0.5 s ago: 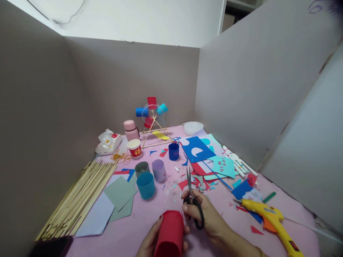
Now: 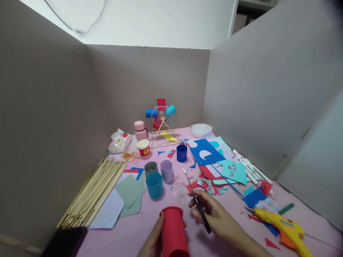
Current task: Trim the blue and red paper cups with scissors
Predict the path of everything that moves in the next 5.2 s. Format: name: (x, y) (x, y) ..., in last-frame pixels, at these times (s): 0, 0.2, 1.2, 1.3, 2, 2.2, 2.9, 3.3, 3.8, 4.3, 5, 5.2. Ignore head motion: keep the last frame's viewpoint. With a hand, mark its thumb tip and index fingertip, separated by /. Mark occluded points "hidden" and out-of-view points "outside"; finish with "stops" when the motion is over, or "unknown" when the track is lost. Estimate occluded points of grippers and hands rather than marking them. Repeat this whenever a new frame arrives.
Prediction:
red paper cup: (174, 232) (176, 232) (180, 221) (181, 222) (194, 247) (178, 236) (158, 227) (164, 218) (166, 214) (167, 215) stops
black-handled scissors: (197, 203) (199, 203) (200, 208) (200, 208) (206, 217) (211, 202) (189, 243) (183, 240) (183, 239) (184, 239) (185, 242) (186, 243)
left hand: (170, 212)/(183, 219) (171, 212)/(178, 218) (163, 211)/(164, 198) (163, 208)/(167, 199) (182, 224)/(199, 227) (170, 222)/(188, 226) (151, 216)/(171, 213) (158, 212)/(176, 212) (160, 209)/(175, 211) stops

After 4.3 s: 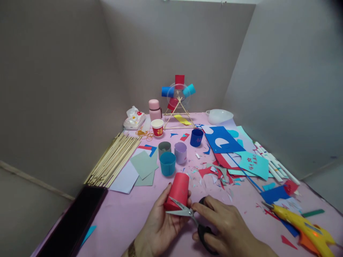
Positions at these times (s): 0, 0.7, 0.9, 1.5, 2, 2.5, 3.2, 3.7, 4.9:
red paper cup: (178, 191) (179, 192) (179, 192) (176, 190) (179, 192) (176, 193) (184, 201) (183, 194) (174, 193)
black-handled scissors: (193, 215) (194, 217) (195, 218) (195, 215) (193, 216) (205, 210) (206, 208) (209, 205) (208, 199)
left hand: (173, 185)/(188, 191) (174, 185)/(188, 191) (173, 186)/(188, 190) (171, 184)/(180, 184) (174, 186)/(180, 187) (170, 185)/(185, 188) (182, 193)/(194, 193) (177, 189)/(186, 192) (169, 194)/(171, 177)
right hand: (205, 230)/(189, 210) (202, 231)/(188, 214) (203, 230)/(189, 216) (206, 232)/(190, 212) (206, 234)/(189, 212) (200, 224)/(194, 201) (202, 219)/(202, 197) (203, 222)/(201, 197) (201, 212)/(196, 196)

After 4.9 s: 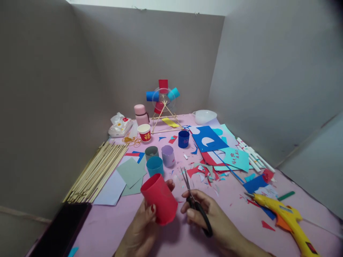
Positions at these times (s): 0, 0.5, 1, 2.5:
red paper cup: (160, 199) (172, 204) (177, 216) (179, 207)
black-handled scissors: (193, 200) (197, 197) (201, 192) (199, 190)
left hand: (154, 201)/(158, 183) (184, 212)/(175, 181) (160, 216)/(169, 183) (164, 196)/(173, 185)
right hand: (185, 214)/(183, 198) (186, 214)/(188, 192) (190, 202)/(192, 188) (190, 203)/(192, 191)

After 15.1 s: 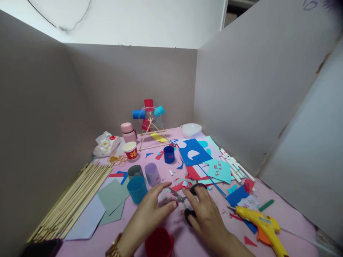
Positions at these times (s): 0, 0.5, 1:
black-handled scissors: (185, 200) (188, 194) (195, 204)
left hand: (174, 200)/(173, 187) (167, 186)/(170, 186) (158, 196)/(160, 202)
right hand: (193, 209)/(182, 192) (193, 203)/(185, 188) (187, 202)/(186, 192)

